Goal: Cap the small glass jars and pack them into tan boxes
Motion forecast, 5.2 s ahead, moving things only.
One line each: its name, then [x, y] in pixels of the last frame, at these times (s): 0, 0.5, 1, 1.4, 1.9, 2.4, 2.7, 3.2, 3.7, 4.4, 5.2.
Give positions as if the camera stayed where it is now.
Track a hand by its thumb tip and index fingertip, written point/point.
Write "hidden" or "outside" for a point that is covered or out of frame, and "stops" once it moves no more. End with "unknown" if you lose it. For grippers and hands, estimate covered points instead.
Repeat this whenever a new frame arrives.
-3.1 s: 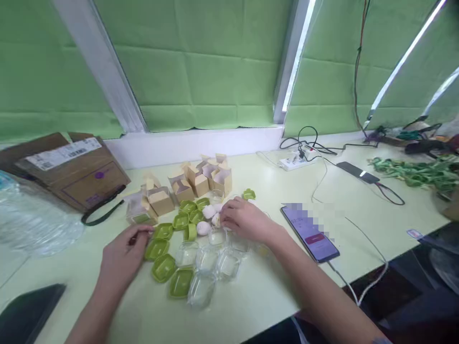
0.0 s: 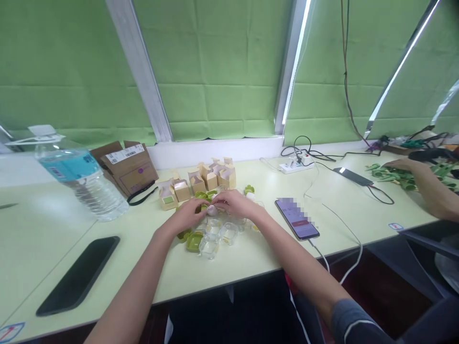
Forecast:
green square plastic jar cap: [201, 208] [201, 207] [200, 206] [199, 207] [204, 203] [210, 201] [212, 198] [209, 199] [208, 196] [213, 204] [216, 204]
left hand: [212, 208]/[212, 206] [209, 209]/[206, 203] [204, 208]/[206, 205] [203, 209]/[207, 207] [199, 203]/[203, 201] [208, 201]/[206, 195] [215, 209]/[211, 193] [210, 201]/[208, 192] [207, 201]/[207, 189] [218, 214]/[216, 195] [219, 214]/[218, 199]

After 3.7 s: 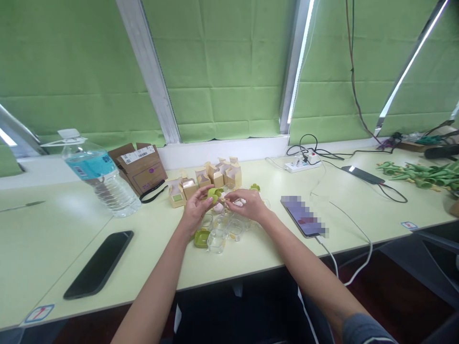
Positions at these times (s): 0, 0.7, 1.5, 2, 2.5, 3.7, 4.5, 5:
green square plastic jar cap: [214, 194] [220, 201] [222, 202] [221, 201] [224, 202] stops
left hand: [214, 198]/[214, 187] [224, 210]/[222, 193] [226, 211]/[224, 196] [224, 209]/[224, 194] [223, 209]/[224, 195] stops

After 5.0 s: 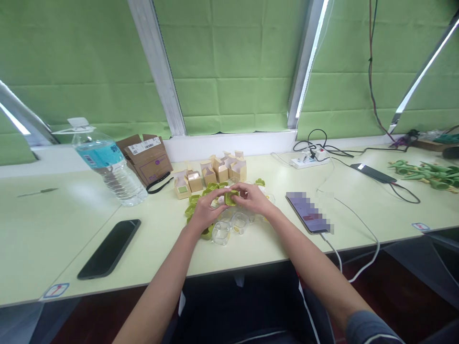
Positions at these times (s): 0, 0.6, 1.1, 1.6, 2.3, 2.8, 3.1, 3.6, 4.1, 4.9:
green square plastic jar cap: [230, 198] [230, 197] [219, 190] [219, 191] [219, 191] [222, 191] [221, 193] stops
small pale pink ball: hidden hidden [241, 200] [241, 200] [241, 199] [232, 187] [230, 189] stops
left hand: [230, 205]/[231, 191] [229, 203]/[230, 189] [221, 197]/[218, 183] [221, 198]/[220, 185] [221, 198]/[220, 185] [225, 198]/[223, 185] [227, 199]/[224, 186] [225, 198]/[224, 186] [226, 200]/[225, 188] [224, 193]/[224, 185]
right hand: [232, 197]/[228, 192] [233, 196]/[228, 191] [242, 191]/[238, 189] [242, 191]/[242, 186] [242, 189]/[241, 185] [234, 190]/[233, 183] [232, 192]/[231, 185] [231, 193]/[229, 184] [230, 198]/[229, 189] [229, 197]/[225, 186]

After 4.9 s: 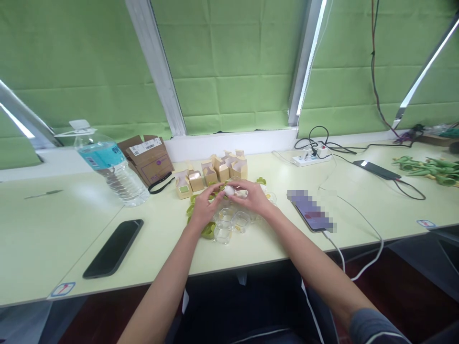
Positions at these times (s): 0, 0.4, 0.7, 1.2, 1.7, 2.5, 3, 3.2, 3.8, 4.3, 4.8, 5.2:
green square plastic jar cap: [223, 194] [222, 195] [223, 194] [221, 195] [221, 196] [224, 189] [220, 194] [220, 194] [221, 193] [221, 192] [214, 188] [214, 189]
small pale pink ball: [229, 190] [228, 192] [229, 191] [228, 194] [226, 195] [229, 190] [227, 193] [227, 194] [227, 192] [228, 189] [219, 184] [219, 185]
left hand: [225, 192]/[225, 184] [226, 193]/[226, 185] [226, 194]/[226, 186] [223, 193]/[223, 189] [221, 193]/[222, 191] [223, 193]/[223, 186] [227, 199]/[224, 188] [227, 200]/[222, 189] [229, 199]/[224, 189] [230, 198]/[226, 185] [222, 192]/[216, 180] [223, 192]/[217, 180]
right hand: [229, 196]/[226, 185] [227, 196]/[224, 186] [228, 196]/[224, 185] [226, 198]/[220, 190] [225, 199]/[221, 194] [227, 194]/[225, 185] [227, 195]/[224, 190] [226, 196]/[223, 191] [226, 194]/[225, 190] [237, 185]/[233, 184] [232, 207]/[234, 200] [236, 210]/[230, 199]

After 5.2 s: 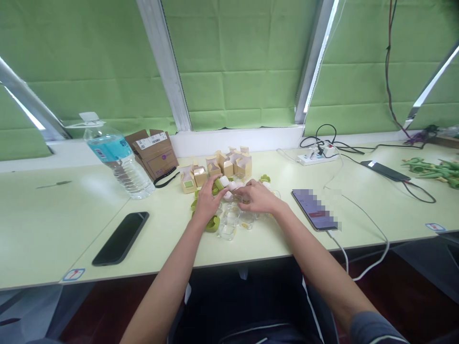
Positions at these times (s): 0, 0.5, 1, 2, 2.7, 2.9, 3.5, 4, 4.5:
green square plastic jar cap: [219, 184] [221, 184] [225, 186] [231, 192] [229, 190] [230, 188] [232, 185] [233, 187] [236, 191]
small pale pink ball: [224, 181] [226, 182] [231, 184] [237, 192] [236, 188] [236, 185] [237, 184] [238, 186] [240, 195]
small clear square jar: hidden [238, 197] [240, 188] [239, 192] [237, 189] [237, 185] [238, 184] [239, 187] [240, 195]
left hand: [227, 188]/[222, 176] [229, 189]/[224, 176] [233, 192]/[229, 178] [238, 200]/[236, 186] [235, 196]/[233, 182] [234, 195]/[232, 180] [227, 188]/[228, 182] [228, 189]/[228, 187] [230, 191]/[231, 189]
right hand: [239, 205]/[234, 194] [237, 207]/[233, 196] [237, 192]/[234, 179] [235, 191]/[231, 181] [236, 191]/[233, 178] [236, 192]/[233, 176] [239, 190]/[234, 176] [237, 192]/[233, 179] [232, 201]/[228, 187]

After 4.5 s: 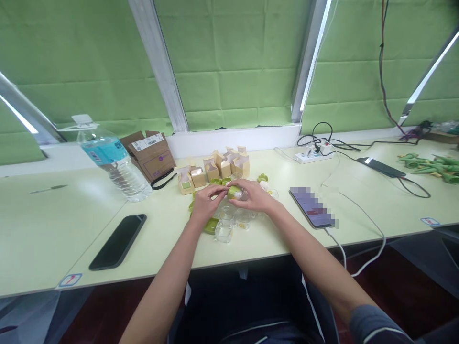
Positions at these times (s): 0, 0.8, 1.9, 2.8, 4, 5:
green square plastic jar cap: [233, 191] [233, 192] [221, 192] [229, 197] [234, 205] [233, 206]
small clear square jar: [237, 195] [235, 197] [224, 198] [229, 204] [234, 211] [233, 213]
left hand: [228, 191]/[229, 189] [227, 190]/[229, 188] [218, 187]/[222, 186] [227, 192]/[232, 192] [235, 201]/[239, 200] [214, 223]/[214, 213]
right hand: [230, 202]/[225, 187] [230, 203]/[228, 189] [239, 189]/[240, 195] [240, 189]/[236, 188] [238, 193]/[234, 189] [238, 188]/[232, 186]

